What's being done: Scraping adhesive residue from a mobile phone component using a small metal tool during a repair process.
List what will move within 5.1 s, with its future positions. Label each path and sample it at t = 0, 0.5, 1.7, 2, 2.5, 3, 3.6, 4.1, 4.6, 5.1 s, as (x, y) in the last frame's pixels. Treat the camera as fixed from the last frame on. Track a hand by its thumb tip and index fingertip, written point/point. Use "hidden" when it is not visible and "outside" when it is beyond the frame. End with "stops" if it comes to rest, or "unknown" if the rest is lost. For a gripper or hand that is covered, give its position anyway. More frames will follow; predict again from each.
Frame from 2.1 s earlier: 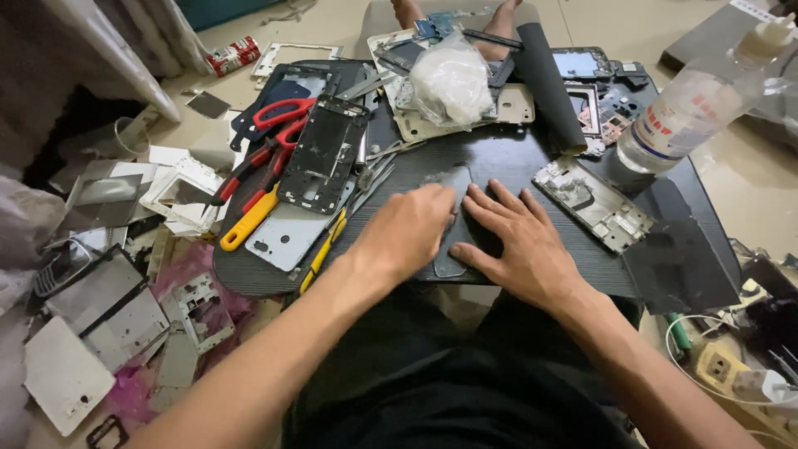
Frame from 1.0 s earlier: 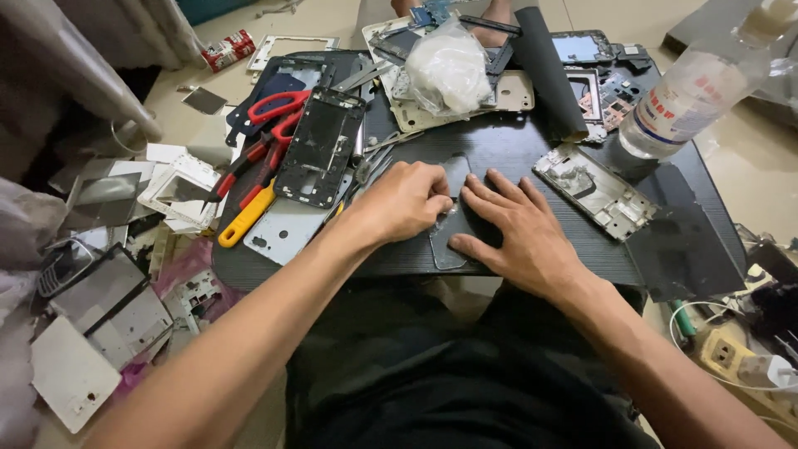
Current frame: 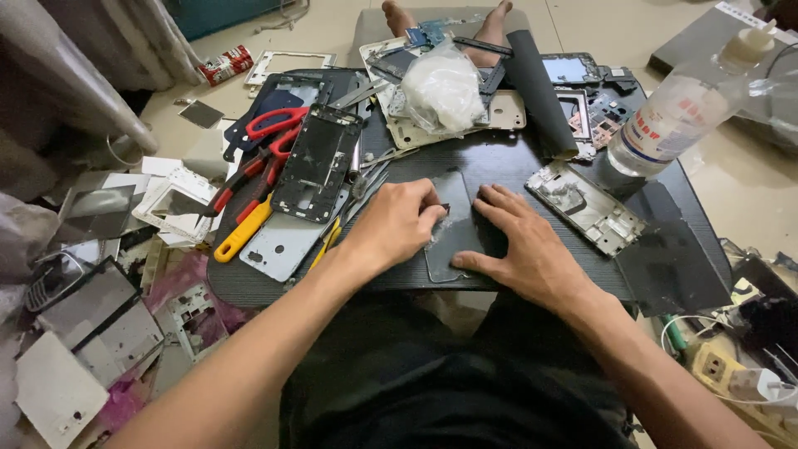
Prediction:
left hand: (438, 212)/(436, 214) (441, 212)/(443, 217) (438, 215)/(436, 220) (443, 215)/(442, 219) (432, 223)/(441, 224) (435, 216)/(434, 219) (440, 218)/(440, 221) (430, 227)/(437, 229) (437, 215)/(437, 218) (444, 214)/(446, 219)

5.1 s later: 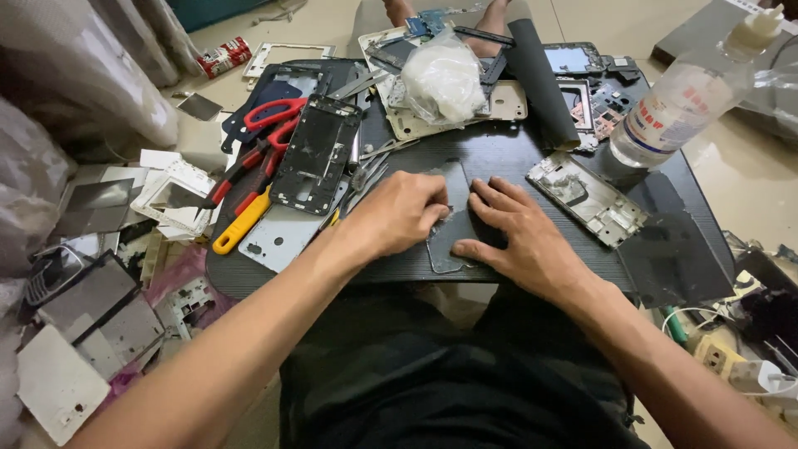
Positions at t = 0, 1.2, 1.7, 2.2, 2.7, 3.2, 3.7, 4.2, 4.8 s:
phone glass panel: (451, 220) (453, 222) (453, 222) (449, 221) (452, 223) (455, 225) (450, 223) (453, 223) (454, 204)

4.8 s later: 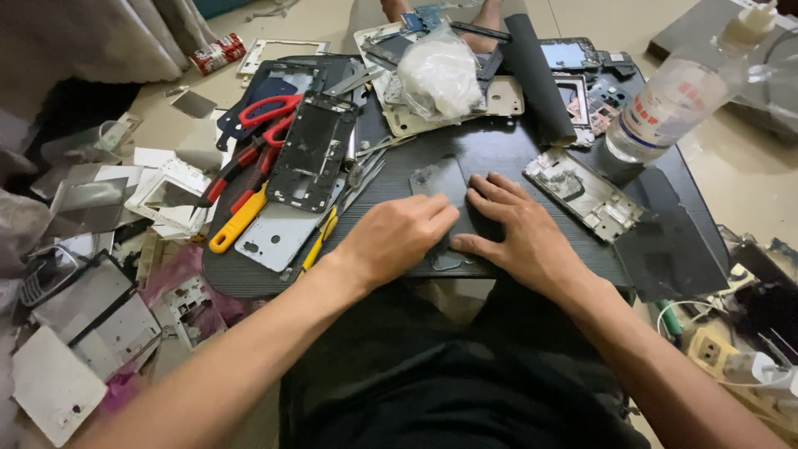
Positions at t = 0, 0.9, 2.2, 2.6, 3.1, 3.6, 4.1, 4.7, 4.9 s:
phone glass panel: (450, 200) (445, 216) (448, 222) (450, 223) (450, 222) (453, 207) stops
razor blade: (442, 213) (439, 218) (443, 207) (445, 208) (438, 201) (430, 193) (430, 202) stops
yellow and black screwdriver: (319, 241) (319, 241) (319, 241) (319, 241) (319, 241) (319, 241) (294, 249) (275, 255) (270, 257)
left hand: (435, 211)/(443, 218) (434, 213)/(427, 221) (437, 200)/(437, 205) (440, 198)/(440, 207) (435, 200)/(445, 202) (427, 183)/(419, 185) (357, 213)/(343, 197) (339, 187)/(331, 178) (348, 195)/(339, 189)
right hand: (453, 243)/(468, 191) (457, 245)/(453, 195) (458, 248)/(476, 216) (456, 247)/(472, 217) (453, 247)/(470, 215) (459, 235)/(472, 197) (461, 225)/(451, 191) (463, 231)/(454, 209) (468, 228)/(457, 188)

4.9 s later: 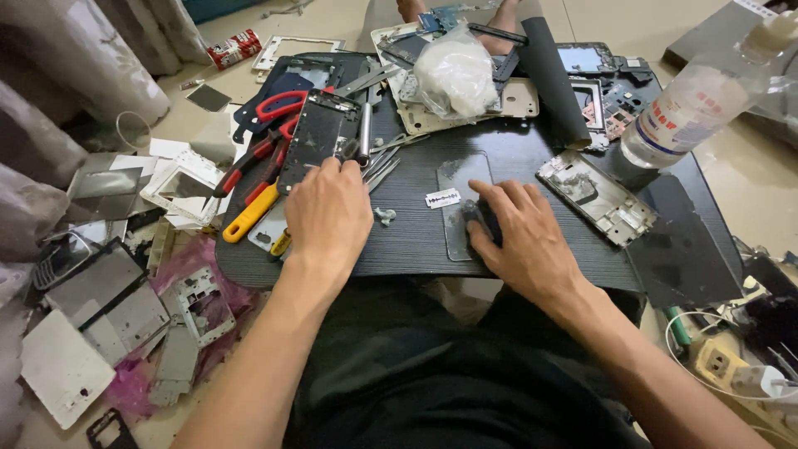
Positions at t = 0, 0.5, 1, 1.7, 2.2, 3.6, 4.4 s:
thin metal tweezers: (383, 175) (383, 174) (434, 207) (450, 207) (445, 214) (444, 210) (438, 211)
yellow and black screwdriver: (282, 243) (281, 244) (298, 222) stops
left hand: (360, 187)/(351, 182) (358, 190)/(347, 182) (437, 206)/(426, 210) (443, 210)/(432, 213) (437, 218)/(428, 223) (432, 211)/(425, 224) (429, 211)/(423, 227)
right hand: (478, 225)/(469, 185) (470, 229)/(487, 181) (463, 239)/(485, 182) stops

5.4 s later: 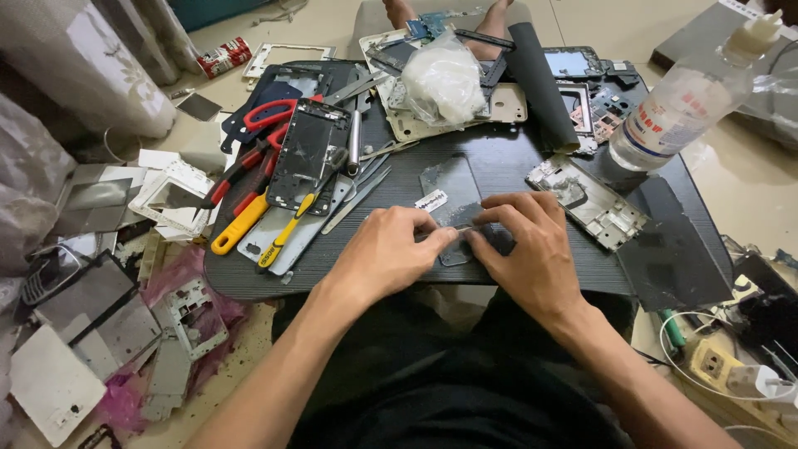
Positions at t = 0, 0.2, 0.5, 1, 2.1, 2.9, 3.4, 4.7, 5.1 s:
phone glass panel: (455, 211) (457, 211) (457, 211) (454, 211) (448, 226) (449, 228) (453, 227) stops
razor blade: (431, 201) (431, 201) (431, 201) (431, 201) (427, 214) (434, 214) (446, 217) (446, 220) (452, 217)
thin metal tweezers: (451, 231) (442, 218) (434, 216) (427, 210) (351, 212) stops
left hand: (448, 233)/(435, 248) (433, 220)/(426, 236) (432, 219)/(419, 222) (423, 211)/(421, 211) (423, 220)/(402, 211) (428, 213)/(423, 213) (430, 215)/(421, 227) (434, 212)/(425, 230) (438, 213)/(432, 218)
right hand: (470, 231)/(477, 221) (492, 210)/(501, 202) (551, 189)/(570, 179) (464, 229)/(472, 199) (451, 264)/(471, 214) (449, 266)/(471, 223) stops

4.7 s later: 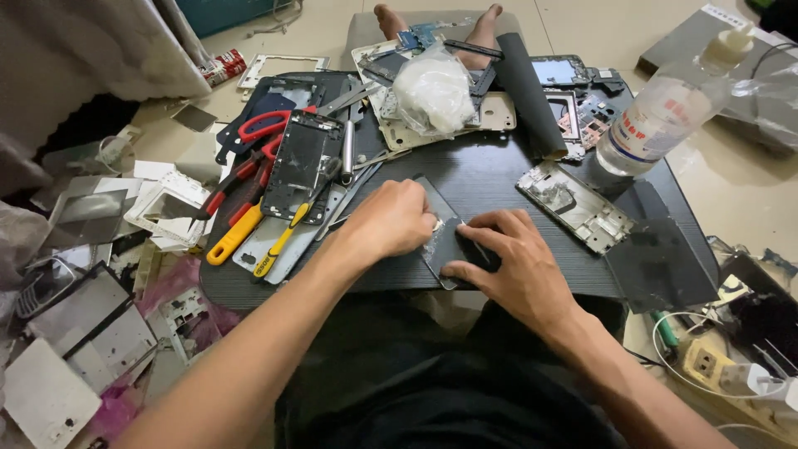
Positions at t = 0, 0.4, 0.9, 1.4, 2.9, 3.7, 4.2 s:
left hand: (424, 218)/(417, 235) (429, 219)/(423, 224) (414, 219)/(429, 216) (424, 219)/(418, 237) (430, 223)/(422, 235) (424, 220)/(423, 220) (425, 224)/(415, 240)

